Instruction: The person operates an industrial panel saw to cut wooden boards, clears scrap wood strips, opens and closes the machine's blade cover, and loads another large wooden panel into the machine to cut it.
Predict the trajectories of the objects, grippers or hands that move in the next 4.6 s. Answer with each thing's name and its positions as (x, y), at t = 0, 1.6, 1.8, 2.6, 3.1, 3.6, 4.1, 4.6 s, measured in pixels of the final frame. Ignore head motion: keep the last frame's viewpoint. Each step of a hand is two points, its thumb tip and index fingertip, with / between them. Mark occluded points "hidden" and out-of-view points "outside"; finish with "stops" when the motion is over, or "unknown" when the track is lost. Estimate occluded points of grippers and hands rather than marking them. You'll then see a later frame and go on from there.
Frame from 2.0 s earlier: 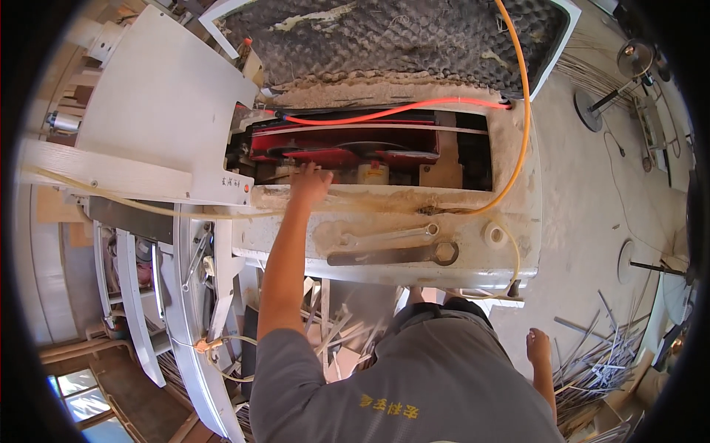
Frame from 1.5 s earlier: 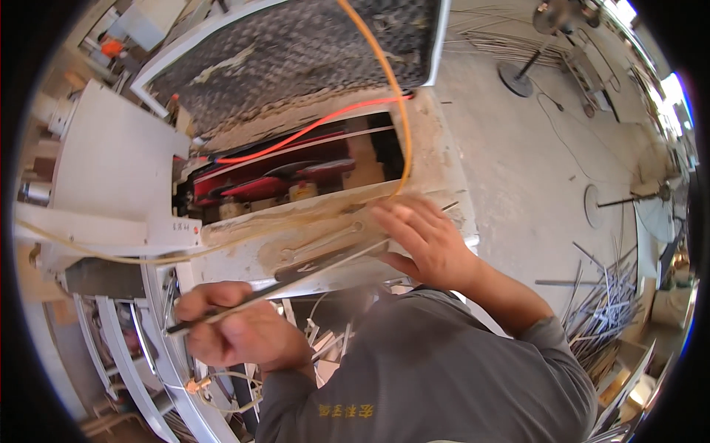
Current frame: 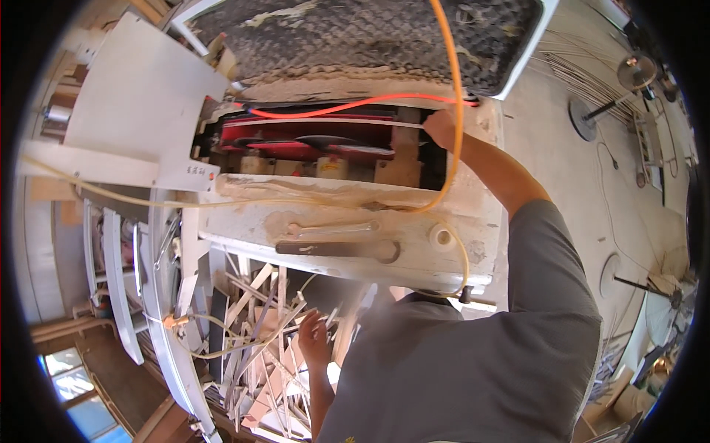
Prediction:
hinged white blade cover with black handle: (366, 39) (366, 39) (366, 39) (356, 20) (336, 51) (323, 131) (325, 146) (329, 145)
long thin wood strip: (331, 120) (435, 126) hidden hidden hidden hidden hidden hidden
left hand: (322, 325)/(319, 315) (340, 303)/(340, 292) (348, 276)/(348, 264) (350, 277)/(319, 256) (339, 273)/(317, 255) (344, 215)/(338, 197) (321, 253)/(320, 254) (309, 230)/(300, 216)
right hand: (437, 128)/(437, 130) (587, 189)/(590, 178) (652, 307)/(662, 307) outside (340, 54)/(342, 33) (367, 200)/(355, 188) (372, 226)/(369, 215) (439, 198)/(430, 190)

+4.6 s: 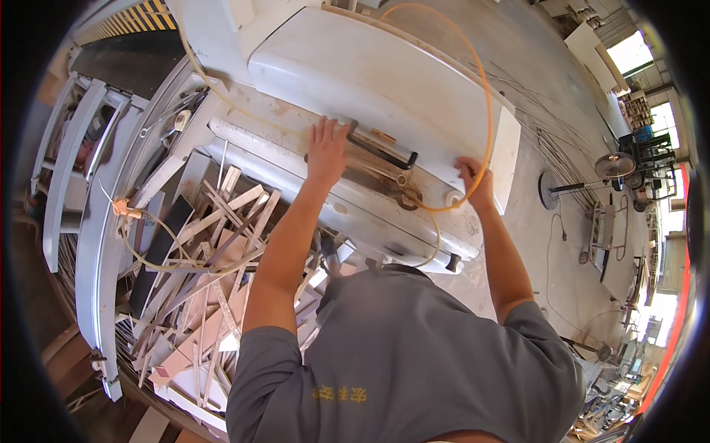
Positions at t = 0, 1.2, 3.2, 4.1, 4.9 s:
left hand: (347, 152)/(348, 135) (367, 411)/(361, 410) outside/(195, 442) (95, 328)/(96, 328) (74, 297)/(76, 299)
right hand: (465, 168)/(460, 160) (400, 278)/(399, 278) (184, 411)/(187, 406) (64, 317)/(62, 308) (36, 234)/(36, 228)

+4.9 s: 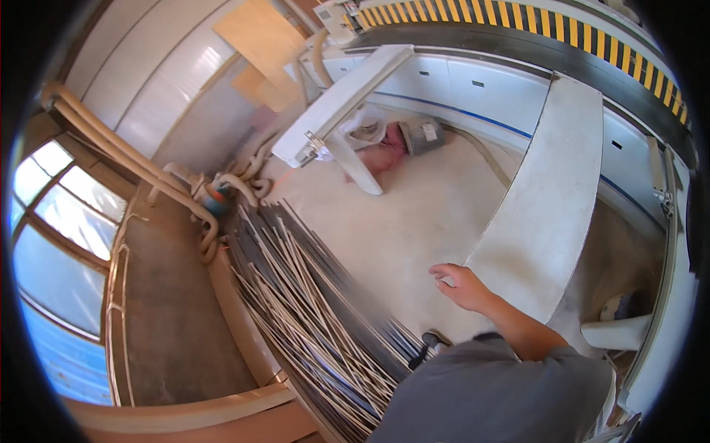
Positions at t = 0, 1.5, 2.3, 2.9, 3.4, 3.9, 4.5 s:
left hand: (398, 402)/(396, 405) (387, 143)/(389, 144) (412, 75)/(411, 71) (464, 60)/(468, 54) (473, 65)/(476, 59) (475, 71)/(475, 62) (477, 65)/(474, 58)
right hand: (439, 284)/(434, 270) (462, 107)/(473, 104) (554, 91)/(566, 93) (558, 99)/(570, 103) stops

